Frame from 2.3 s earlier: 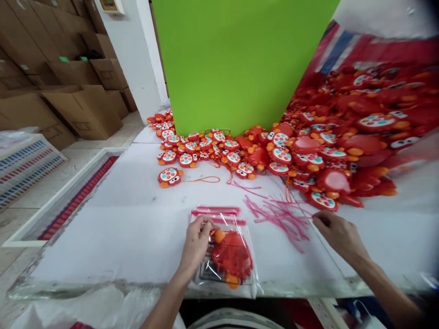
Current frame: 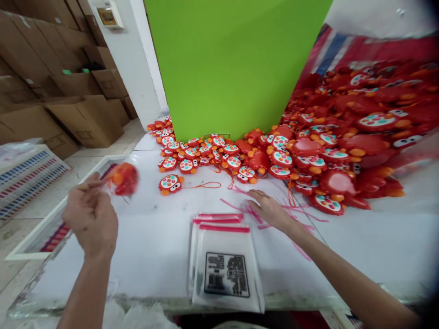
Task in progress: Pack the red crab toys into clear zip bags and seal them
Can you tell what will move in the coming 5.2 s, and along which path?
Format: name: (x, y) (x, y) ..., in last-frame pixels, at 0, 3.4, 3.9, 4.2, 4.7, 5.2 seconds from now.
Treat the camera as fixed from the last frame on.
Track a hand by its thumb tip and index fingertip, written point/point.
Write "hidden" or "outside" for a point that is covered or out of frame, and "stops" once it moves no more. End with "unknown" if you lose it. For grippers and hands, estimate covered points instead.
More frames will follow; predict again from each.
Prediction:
red crab toy: (170, 184) hidden hidden (266, 204) (240, 176) (253, 229)

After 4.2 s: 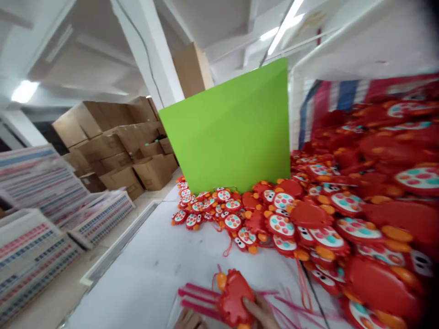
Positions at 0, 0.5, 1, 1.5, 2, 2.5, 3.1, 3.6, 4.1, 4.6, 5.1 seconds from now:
red crab toy: (235, 297) (204, 257) outside (213, 308) (207, 308) (197, 301) outside outside outside outside outside
right hand: (245, 298)/(239, 292) (204, 254)/(210, 248) outside/(227, 319) (212, 310)/(222, 293) (208, 312)/(216, 294) (198, 308)/(206, 291) outside/(217, 313) outside outside (188, 327)/outside outside

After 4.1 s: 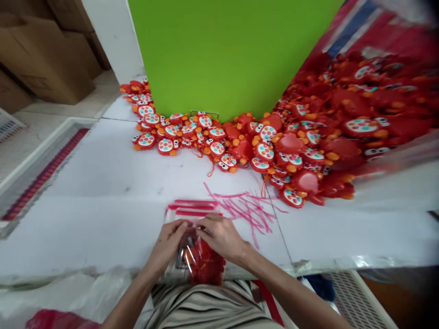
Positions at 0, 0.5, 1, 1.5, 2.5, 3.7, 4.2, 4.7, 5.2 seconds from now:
red crab toy: (205, 259) (202, 262) (205, 258) (207, 258) (208, 256) (177, 224) hidden hidden hidden
clear zip bag: (201, 252) (197, 255) (201, 253) (204, 255) (204, 252) (174, 222) hidden hidden hidden
red crab toy: (217, 148) (217, 148) (217, 148) (217, 148) (217, 148) (217, 148) (217, 148) (216, 149) (217, 184)
left hand: (189, 222)/(192, 225) (189, 228)/(197, 234) (186, 229)/(188, 232) (188, 231)/(187, 231) (190, 230)/(189, 231) (150, 217)/(144, 218) unknown
right hand: (199, 230)/(197, 230) (193, 225)/(190, 228) (272, 209)/(270, 211) (293, 225)/(289, 209) (246, 216)/(242, 216) (240, 219)/(233, 220) (222, 164)/(222, 155) (216, 153)/(216, 140) (219, 187)/(217, 180)

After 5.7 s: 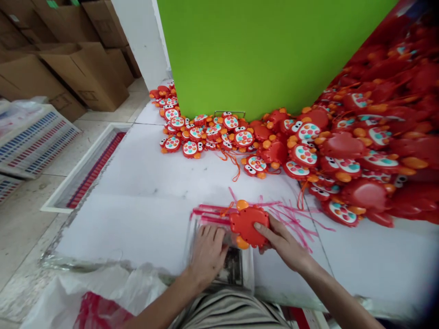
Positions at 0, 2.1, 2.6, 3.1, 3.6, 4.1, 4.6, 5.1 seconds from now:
red crab toy: (249, 226) (231, 264) (231, 265) (229, 266) (229, 266) (233, 260) stops
clear zip bag: (226, 259) (220, 265) (225, 266) (222, 274) (223, 272) (229, 263) stops
left hand: (224, 243)/(226, 239) (209, 230)/(210, 233) (215, 232)/(218, 233) (215, 233)/(221, 237) (214, 235)/(222, 237) (212, 235)/(213, 238) (213, 235)/(212, 238) (209, 232)/(210, 231)

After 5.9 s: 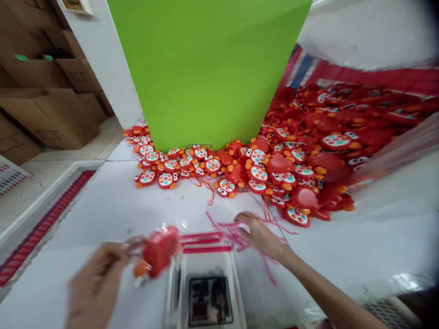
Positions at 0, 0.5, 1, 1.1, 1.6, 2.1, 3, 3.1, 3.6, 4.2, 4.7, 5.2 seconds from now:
red crab toy: (239, 175) (238, 169) (225, 173) (224, 186) (230, 269) (213, 241) (212, 294) (211, 299) (205, 306) (206, 298) stops
clear zip bag: (209, 291) (209, 291) (209, 291) (209, 291) (209, 291) (214, 295) (208, 290) (208, 292) (202, 299) (206, 291) (208, 293) (208, 295)
right hand: (243, 228)/(234, 224) (243, 178)/(233, 168) (227, 165)/(226, 166) (226, 177)/(222, 179) (231, 259)/(226, 248) (219, 248)/(216, 231) (212, 274)/(206, 272) (210, 278)/(208, 276) (197, 265)/(192, 265) (248, 237)/(247, 237) (277, 281)/(267, 258) (220, 257)/(222, 257)

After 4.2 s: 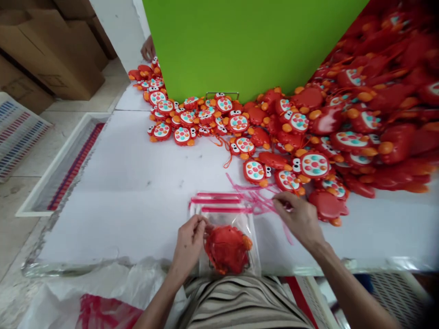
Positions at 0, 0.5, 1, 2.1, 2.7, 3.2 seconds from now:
red crab toy: (227, 249) (229, 249) (229, 248) (73, 132) hidden hidden
clear zip bag: (228, 244) (234, 249) (232, 253) (65, 118) hidden hidden
red crab toy: (273, 160) (273, 160) (273, 160) (274, 160) (247, 177) (228, 207)
left hand: (207, 221)/(211, 226) (210, 223)/(211, 224) (211, 223)/(212, 225) (137, 197)/(125, 182) (224, 199)/(222, 191) (220, 204)/(219, 194)
right hand: (276, 202)/(273, 203) (301, 245)/(292, 224) (242, 217)/(244, 217) (286, 171)/(282, 155) (262, 176)/(257, 170) (243, 206)/(230, 195)

